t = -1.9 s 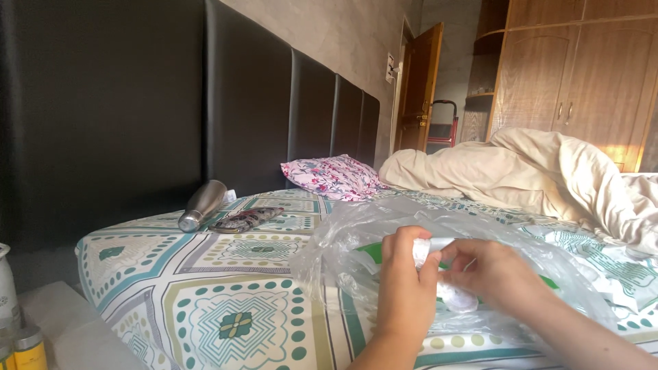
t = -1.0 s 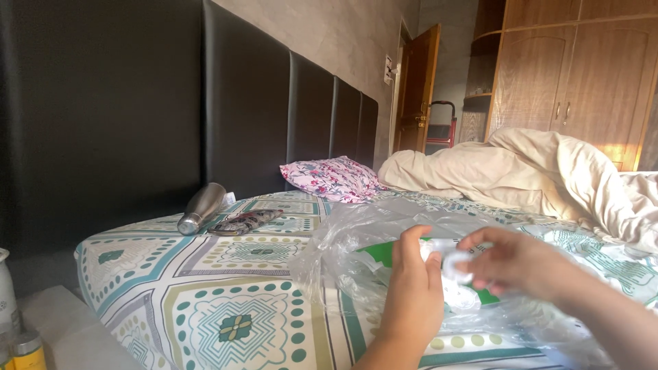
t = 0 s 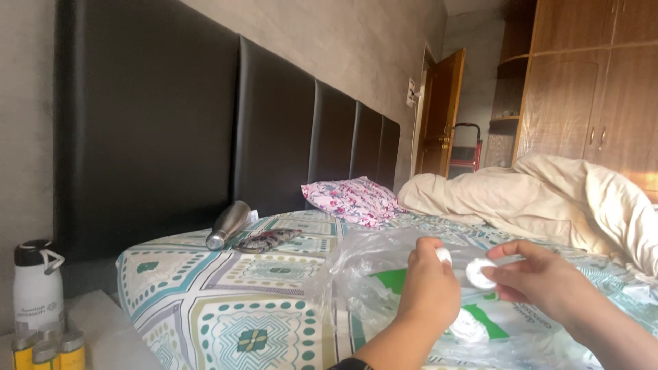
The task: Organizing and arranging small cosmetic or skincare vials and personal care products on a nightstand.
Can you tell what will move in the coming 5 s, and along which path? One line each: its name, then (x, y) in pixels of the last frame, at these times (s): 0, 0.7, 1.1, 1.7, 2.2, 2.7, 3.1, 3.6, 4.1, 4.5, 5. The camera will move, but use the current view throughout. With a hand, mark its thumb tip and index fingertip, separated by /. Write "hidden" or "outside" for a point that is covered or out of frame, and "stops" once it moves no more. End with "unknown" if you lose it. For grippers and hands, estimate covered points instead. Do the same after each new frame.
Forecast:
stack of white wrapped round soaps: (443, 256) (457, 271) (455, 273) (473, 295) hidden hidden hidden hidden hidden hidden hidden
white wrapped round soap: (480, 272) (494, 328) hidden hidden hidden hidden hidden hidden hidden hidden hidden
white wrapped round soap: hidden (464, 275) (493, 297) hidden hidden hidden hidden hidden hidden hidden hidden
left hand: (446, 262)/(435, 245) (470, 274)/(453, 263) (456, 279)/(451, 269) (462, 307)/(461, 306) (467, 301)/(459, 283) (400, 278)/(372, 207) (233, 274)/(189, 170) (80, 281)/(31, 178) (40, 309)/outside outside outside
right hand: (487, 266)/(491, 260) (483, 282)/(472, 253) (496, 288)/(496, 283) (494, 298)/(487, 288) (491, 277)/(486, 270) (470, 267)/(485, 197) (279, 275)/(295, 177) (128, 296)/(140, 187) (108, 305)/(123, 225) outside/(71, 277) outside

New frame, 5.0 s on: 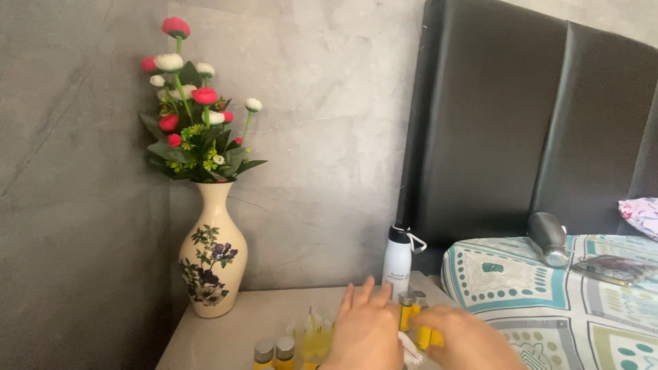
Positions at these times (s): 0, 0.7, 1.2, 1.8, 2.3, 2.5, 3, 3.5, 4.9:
white round soaps in clear wrappers: (409, 351) (409, 351) (396, 332) (406, 286) (402, 265) (394, 265) (384, 256) (388, 258) (395, 253)
left hand: (391, 340)/(389, 306) (385, 343)/(388, 322) (389, 342)/(390, 321) (412, 291)/(411, 267) (416, 274)/(410, 251) (400, 267)/(399, 257) (397, 266)/(398, 256) (400, 273)/(398, 262) (409, 256)/(408, 247)
right hand: (427, 355)/(413, 322) (396, 350)/(393, 323) (404, 352)/(402, 324) (423, 289)/(418, 270) (422, 267)/(419, 255) (423, 273)/(423, 271) (416, 353)/(424, 338) (421, 343)/(429, 307) (415, 316)/(417, 312)

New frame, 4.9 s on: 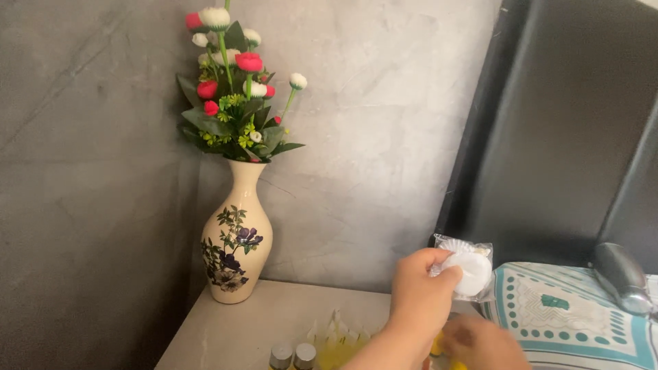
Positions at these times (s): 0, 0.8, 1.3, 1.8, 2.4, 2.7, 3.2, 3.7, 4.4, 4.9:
white round soaps in clear wrappers: (466, 271) (435, 280) (466, 266) (628, 239) outside outside hidden hidden hidden hidden
left hand: (456, 271)/(455, 259) (427, 280)/(426, 269) (455, 262)/(458, 256) (617, 233)/(619, 224) outside outside unknown
right hand: (445, 340)/(448, 335) outside/(433, 368) (488, 286)/(476, 277) outside/(613, 217) outside outside unknown

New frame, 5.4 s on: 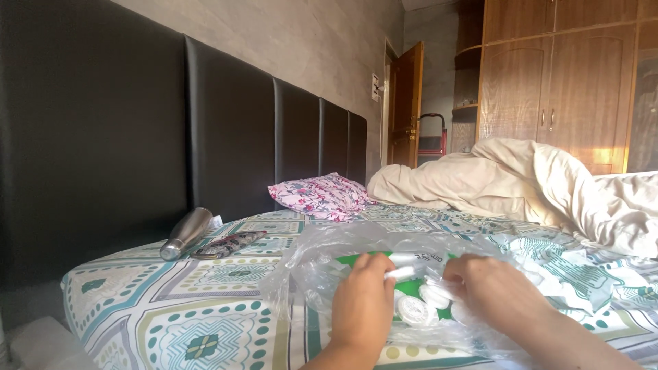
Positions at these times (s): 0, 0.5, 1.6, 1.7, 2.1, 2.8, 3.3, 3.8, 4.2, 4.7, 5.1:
white round soaps in clear wrappers: (401, 267) (416, 270) hidden hidden hidden hidden hidden hidden hidden hidden hidden
left hand: (392, 280)/(388, 272) (400, 278)/(403, 257) (376, 351)/(350, 255) (307, 353)/(281, 250) outside outside outside outside outside outside outside
right hand: (462, 282)/(454, 277) (426, 271)/(422, 257) unknown

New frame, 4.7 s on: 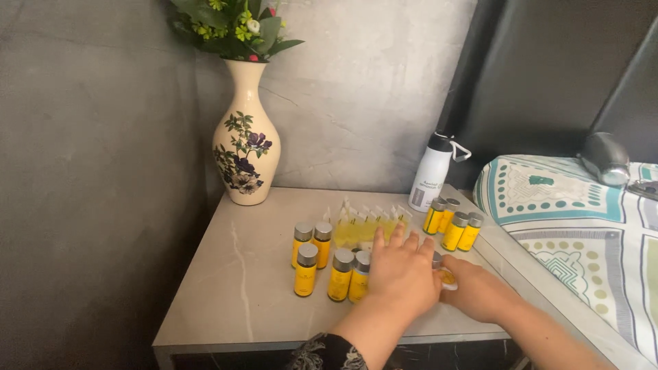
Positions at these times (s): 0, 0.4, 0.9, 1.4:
round white soap with yellow label: (446, 277) (456, 259) (528, 197) outside
left hand: (439, 275)/(427, 238) (447, 263)/(421, 230) (470, 196)/(457, 187) (608, 158)/(614, 148)
right hand: (437, 295)/(441, 272) (445, 274)/(450, 244) (471, 224)/(483, 190) (614, 195)/(618, 145)

